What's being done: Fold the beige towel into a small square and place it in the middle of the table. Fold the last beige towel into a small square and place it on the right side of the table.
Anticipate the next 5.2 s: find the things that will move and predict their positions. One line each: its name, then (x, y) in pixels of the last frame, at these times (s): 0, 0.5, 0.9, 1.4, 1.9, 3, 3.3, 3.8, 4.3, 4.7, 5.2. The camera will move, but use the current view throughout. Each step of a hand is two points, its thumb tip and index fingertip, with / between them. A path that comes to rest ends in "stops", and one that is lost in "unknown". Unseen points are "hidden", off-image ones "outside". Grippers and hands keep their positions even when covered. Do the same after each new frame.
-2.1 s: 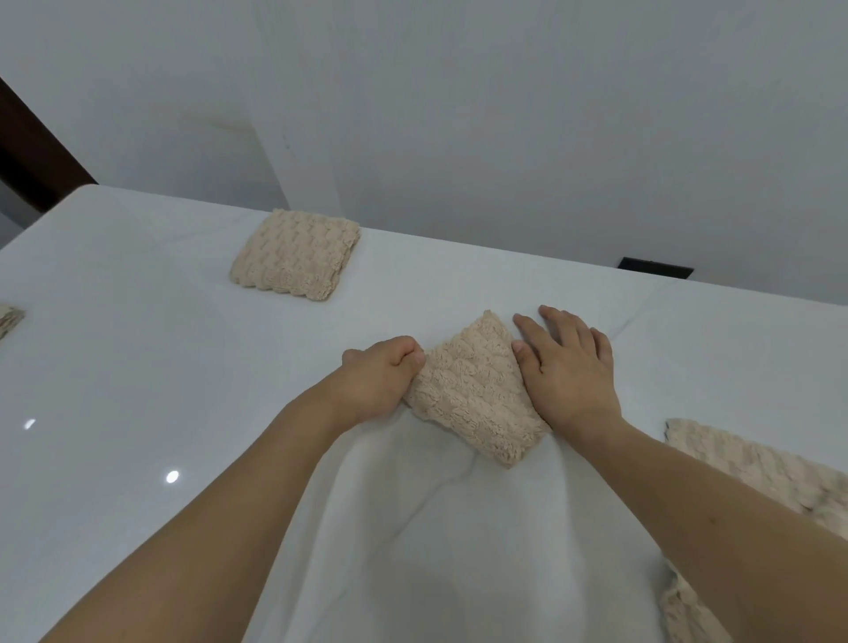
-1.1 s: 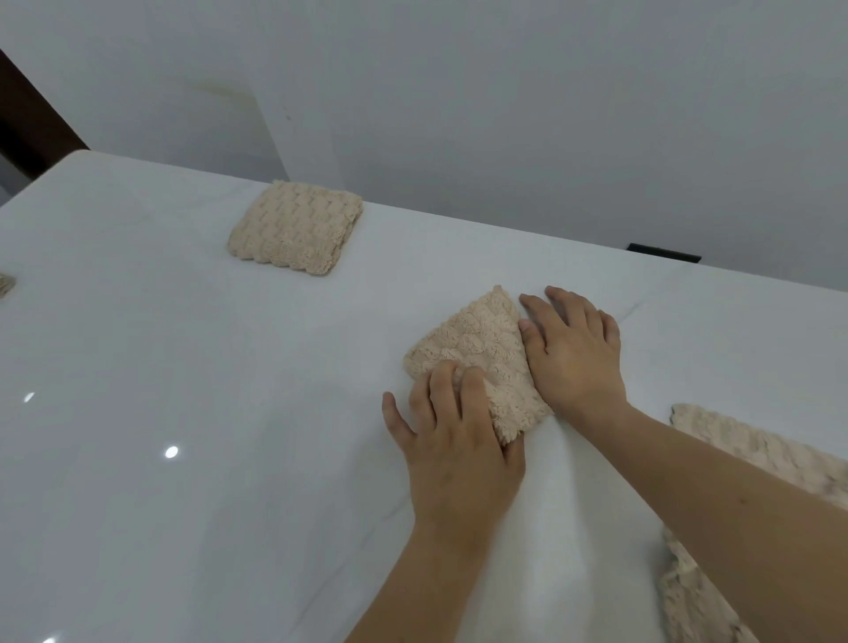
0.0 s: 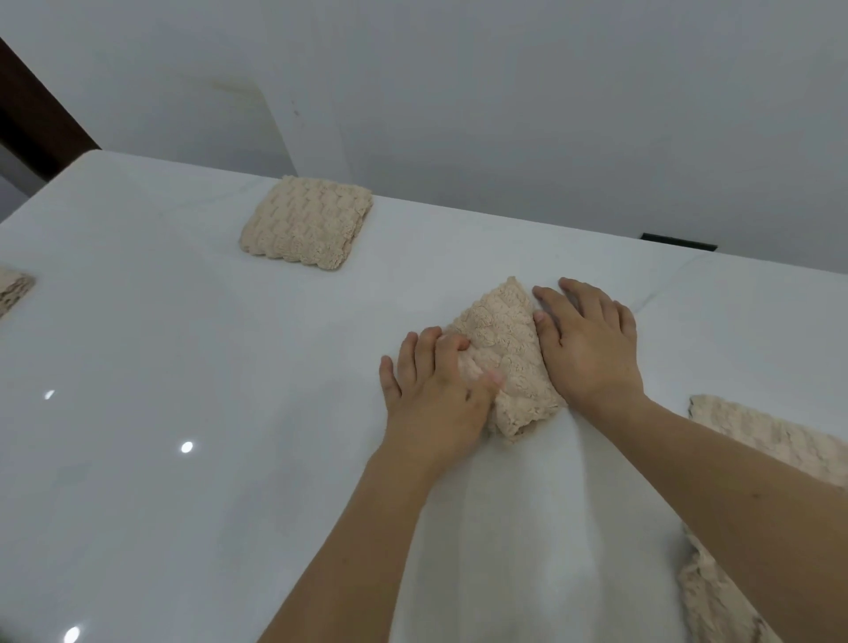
beige textured towel: (501, 357) (503, 356) (507, 367) (514, 375) (664, 299) (662, 288) stops
beige textured towel: (772, 477) (772, 477) (772, 477) (772, 477) (772, 477) (772, 477) (772, 477) (686, 573) (603, 326) (536, 475) (527, 484)
left hand: (493, 365)/(469, 336) (532, 422)/(472, 337) (502, 428)/(467, 316) (530, 439)/(481, 345) (646, 327)/(613, 289) (649, 321)/(609, 278) (715, 401)/(686, 378) (546, 413)/(552, 393) (353, 272)/(354, 267) (428, 533)/(426, 546) (383, 468)/(378, 494)
right hand: (546, 312)/(541, 290) (547, 311)/(541, 289) (563, 310)/(569, 332) (557, 306)/(570, 345) (696, 227)/(687, 237) (778, 276)/(776, 258) (790, 374)/(772, 383) (700, 447)/(729, 453) (759, 167)/(800, 159) (668, 477)/(676, 482) (629, 394)/(615, 401)

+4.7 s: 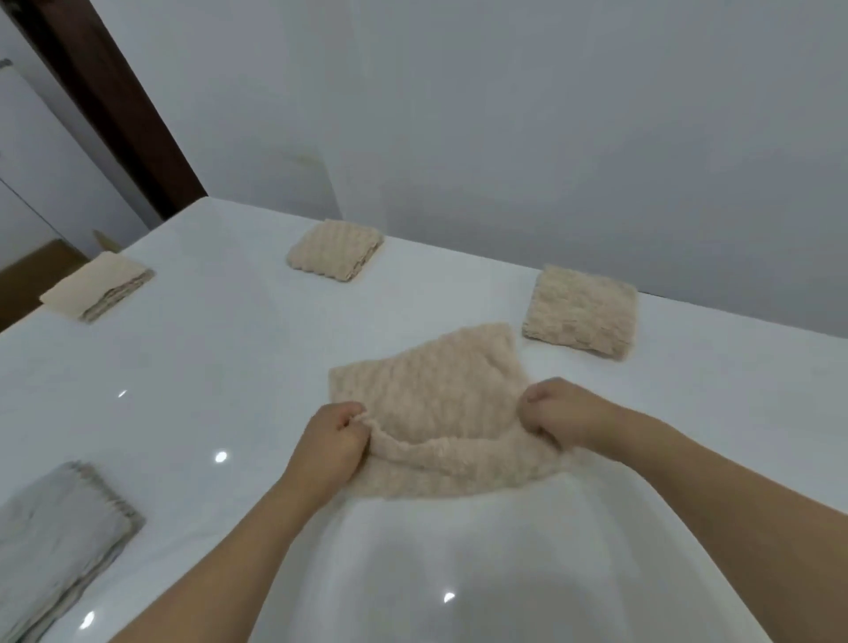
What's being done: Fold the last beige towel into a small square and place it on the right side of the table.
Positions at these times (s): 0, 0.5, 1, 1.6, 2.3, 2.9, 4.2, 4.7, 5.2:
beige textured towel: (444, 414) (445, 429) (433, 422) (438, 426) (440, 420) (435, 421) (432, 422) (491, 410) (503, 408)
left hand: (360, 431)/(358, 442) (344, 399)/(337, 413) (339, 393)/(338, 411) (389, 379)/(381, 381) (383, 363)/(386, 352) (407, 423)/(408, 378) (396, 383)/(396, 372) (476, 366)/(479, 368) (515, 364)/(491, 372)
right hand: (535, 425)/(537, 426) (526, 373)/(516, 377) (533, 370)/(533, 369) (520, 374)/(518, 364) (527, 360)/(524, 366) (521, 363)/(525, 359) (515, 410)/(531, 379) (560, 394)/(535, 409) (569, 381)/(546, 417)

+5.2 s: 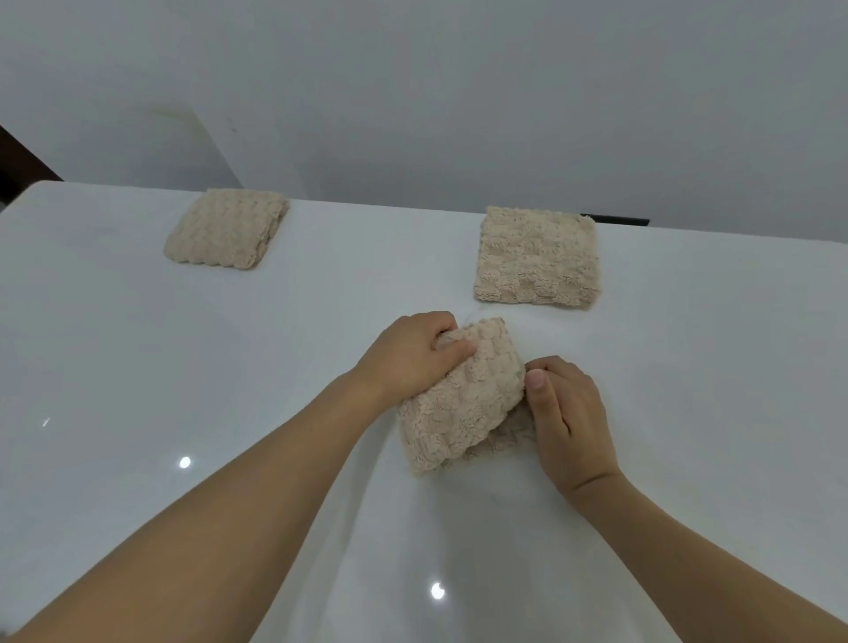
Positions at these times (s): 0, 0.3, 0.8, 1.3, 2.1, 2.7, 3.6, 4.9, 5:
beige textured towel: (468, 395) (462, 397) (454, 399) (450, 398) (442, 398) (446, 393) (456, 393) (719, 471) (790, 481)
left hand: (473, 341)/(447, 355) (472, 343)/(443, 358) (435, 338)/(430, 347) (434, 346)/(419, 361) (445, 473)/(425, 430) (408, 460)/(419, 421) (460, 402)/(432, 346) (641, 439)/(647, 459) (709, 448)/(714, 465)
right hand: (542, 362)/(518, 399) (513, 383)/(526, 408) (499, 380)/(505, 356) (500, 393)/(479, 351) (496, 391)/(478, 352) (491, 388)/(498, 348) (514, 380)/(511, 367) (745, 386)/(703, 390) (814, 393)/(773, 402)

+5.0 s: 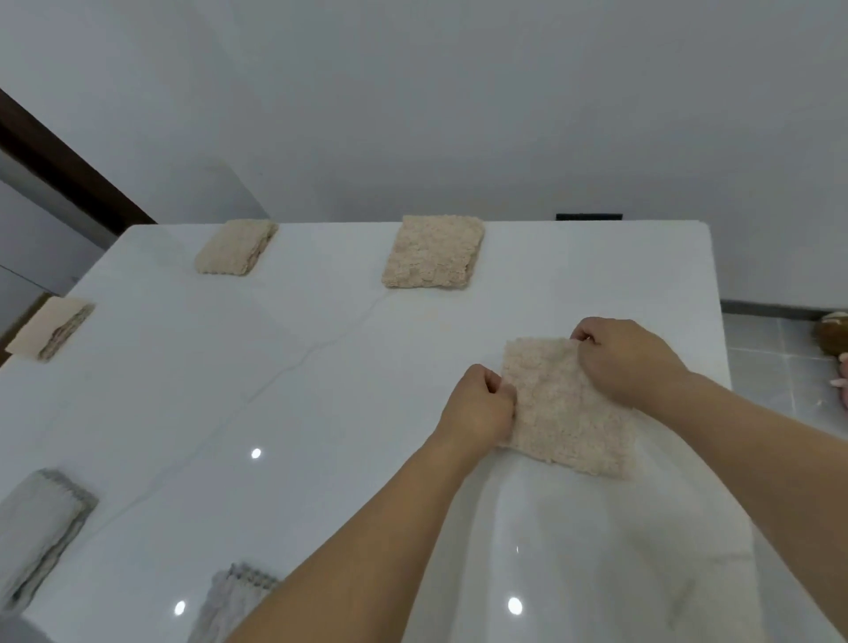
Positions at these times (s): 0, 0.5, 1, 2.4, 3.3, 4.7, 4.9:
beige textured towel: (567, 406) (640, 413) (643, 419) (634, 415) (625, 400) (616, 406) (615, 407)
left hand: (504, 381)/(502, 392) (597, 382)/(592, 394) (585, 422)/(549, 385) (576, 423)/(547, 388) (642, 445)/(561, 444) (591, 351)/(596, 331) (592, 349)/(597, 330)
right hand: (593, 339)/(574, 350) (680, 349)/(678, 349) (614, 368)/(589, 333) (614, 368)/(590, 333) (665, 309)/(595, 313) (737, 363)/(720, 326) (734, 364)/(719, 325)

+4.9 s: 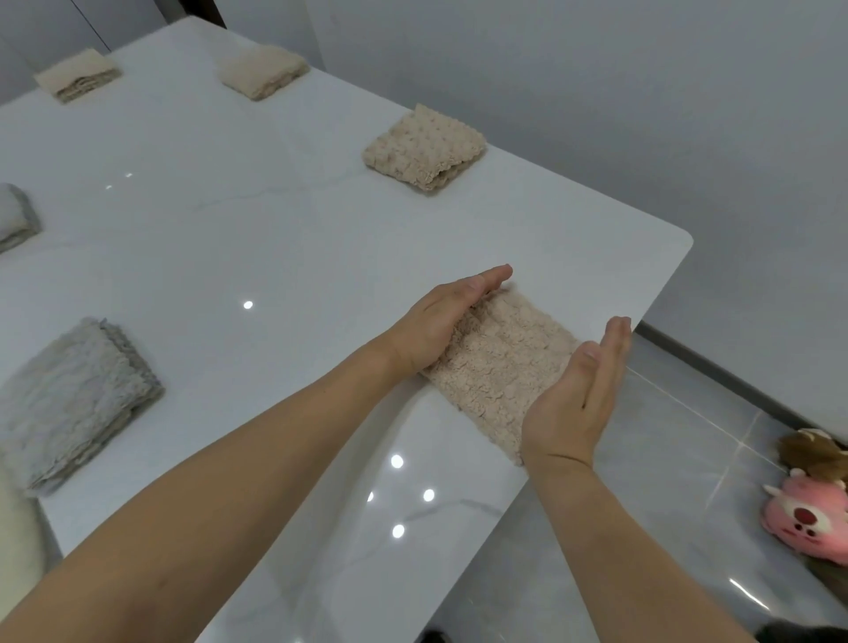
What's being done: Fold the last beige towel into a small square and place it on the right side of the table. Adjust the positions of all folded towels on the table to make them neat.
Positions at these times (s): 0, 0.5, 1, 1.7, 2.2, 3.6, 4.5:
beige textured towel: (507, 371) (513, 373) (500, 330) stops
left hand: (481, 282)/(508, 277) (503, 321)/(514, 294) (450, 288)/(444, 247) (423, 192)/(394, 165) (410, 133)/(372, 123) (391, 128)/(371, 129) (392, 97)/(409, 98)
right hand: (596, 354)/(618, 322) (567, 343)/(601, 322) (543, 314)/(580, 276) (494, 177)/(483, 147) (439, 112)/(428, 99) (445, 100)/(434, 97) (454, 129)/(481, 120)

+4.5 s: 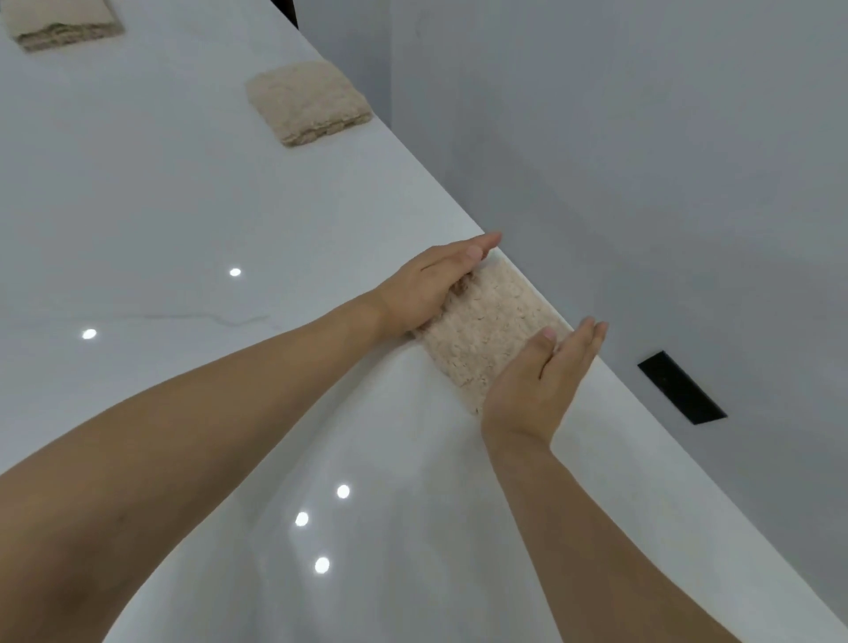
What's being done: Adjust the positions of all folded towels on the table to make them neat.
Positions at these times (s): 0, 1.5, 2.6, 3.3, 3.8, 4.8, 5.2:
gray textured towel: outside outside outside (9, 575) (7, 581) (20, 601) (13, 608)
left hand: (479, 254)/(499, 246) (410, 314)/(398, 261) outside outside outside outside outside
right hand: (555, 336)/(593, 322) (502, 362)/(552, 318) (59, 595)/(118, 490) outside outside outside outside

